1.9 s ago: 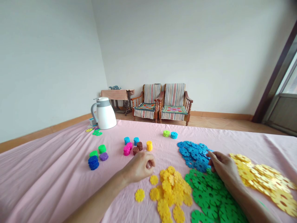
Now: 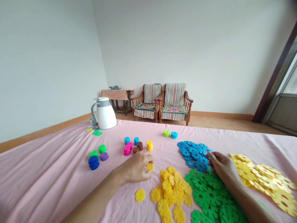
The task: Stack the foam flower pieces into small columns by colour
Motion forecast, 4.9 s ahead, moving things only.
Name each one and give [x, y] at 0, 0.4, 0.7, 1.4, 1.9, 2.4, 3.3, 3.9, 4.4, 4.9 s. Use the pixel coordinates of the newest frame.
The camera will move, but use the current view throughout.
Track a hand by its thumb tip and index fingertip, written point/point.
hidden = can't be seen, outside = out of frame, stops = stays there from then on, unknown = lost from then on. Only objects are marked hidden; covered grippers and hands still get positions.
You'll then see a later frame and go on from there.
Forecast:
small yellow flower piece: [150, 167] [145, 158] stops
left hand: [147, 172]/[152, 168] [143, 161]/[147, 160] [143, 161]/[147, 160] [147, 163]/[151, 161] [146, 162]/[149, 162] [144, 164]/[150, 160] [147, 163]/[149, 162] [144, 164]/[151, 155] [148, 174]/[150, 169] [154, 203]/[158, 193]

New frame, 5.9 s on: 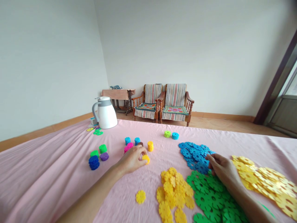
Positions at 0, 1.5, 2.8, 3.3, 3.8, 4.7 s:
small yellow flower piece: [141, 197] [146, 160] hidden [146, 160] stops
small yellow flower piece: hidden hidden hidden [168, 187] [168, 191] [147, 151]
left hand: [145, 161]/[146, 157] [141, 165]/[145, 159] [153, 177]/[156, 175] [167, 197]/[176, 189] [166, 202]/[174, 191] [149, 158]/[148, 151]

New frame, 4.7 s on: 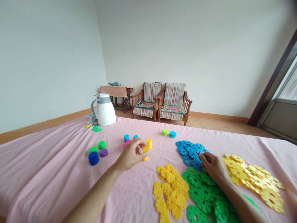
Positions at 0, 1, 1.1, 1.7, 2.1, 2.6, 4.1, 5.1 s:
small yellow flower piece: [146, 149] [145, 155] stops
left hand: [148, 155]/[147, 148] [145, 158]/[148, 153] [145, 159]/[148, 151] [144, 161]/[148, 148] [144, 159]/[148, 149] [143, 161]/[148, 149] [144, 161]/[147, 147] [145, 162]/[152, 155]

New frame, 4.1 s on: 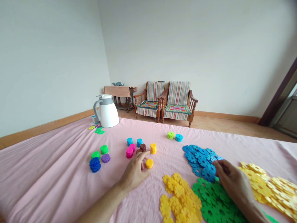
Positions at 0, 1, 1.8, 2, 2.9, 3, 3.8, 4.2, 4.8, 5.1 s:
left hand: [149, 169]/[152, 152] [149, 170]/[157, 161] [152, 168]/[155, 164] [152, 170]/[157, 159] [147, 165]/[151, 148] [147, 166]/[151, 148] [147, 168]/[151, 150] [147, 168]/[151, 150] [149, 167]/[151, 156] [150, 167]/[152, 158]
right hand: [214, 164]/[214, 168] [210, 165]/[211, 170] [208, 166]/[208, 170] [208, 166]/[208, 169] [211, 166]/[211, 170] [211, 166]/[211, 170] [209, 169]/[211, 170] [209, 168]/[210, 170] [189, 187]/[183, 182] [184, 189]/[181, 189]

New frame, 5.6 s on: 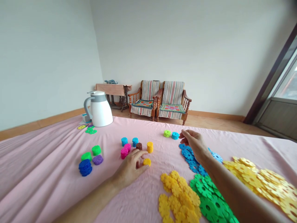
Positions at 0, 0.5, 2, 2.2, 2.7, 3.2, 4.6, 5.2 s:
left hand: [147, 165]/[149, 154] [145, 157]/[147, 154] [141, 166]/[142, 167] [142, 166]/[141, 169] [140, 167]/[142, 170] [142, 168]/[143, 164] [150, 167]/[153, 161] [159, 175]/[161, 172]
right hand: [182, 130]/[181, 137] [182, 174]/[179, 173] [156, 158]/[152, 160] [160, 167]/[153, 168] [158, 169]/[148, 170] [173, 168]/[166, 169] [203, 170]/[197, 167] [205, 170]/[198, 168]

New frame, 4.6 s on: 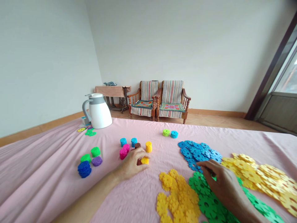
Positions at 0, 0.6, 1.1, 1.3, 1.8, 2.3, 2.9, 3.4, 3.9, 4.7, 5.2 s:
small yellow flower piece: [167, 180] [167, 180] [167, 178] [164, 176] [143, 153] [145, 159] hidden hidden [144, 158] [144, 158] hidden
small yellow flower piece: hidden hidden hidden hidden [166, 185] [166, 185] [166, 185] [166, 185] [166, 185] [162, 185] [143, 156]
left hand: [148, 166]/[151, 160] [157, 174]/[159, 171] [169, 188]/[173, 176] [170, 189]/[171, 175] [145, 159]/[147, 153] [146, 165]/[149, 158] [149, 175]/[151, 167] [148, 173]/[150, 167] [165, 188]/[166, 177] [165, 196]/[163, 182] [143, 160]/[143, 153]

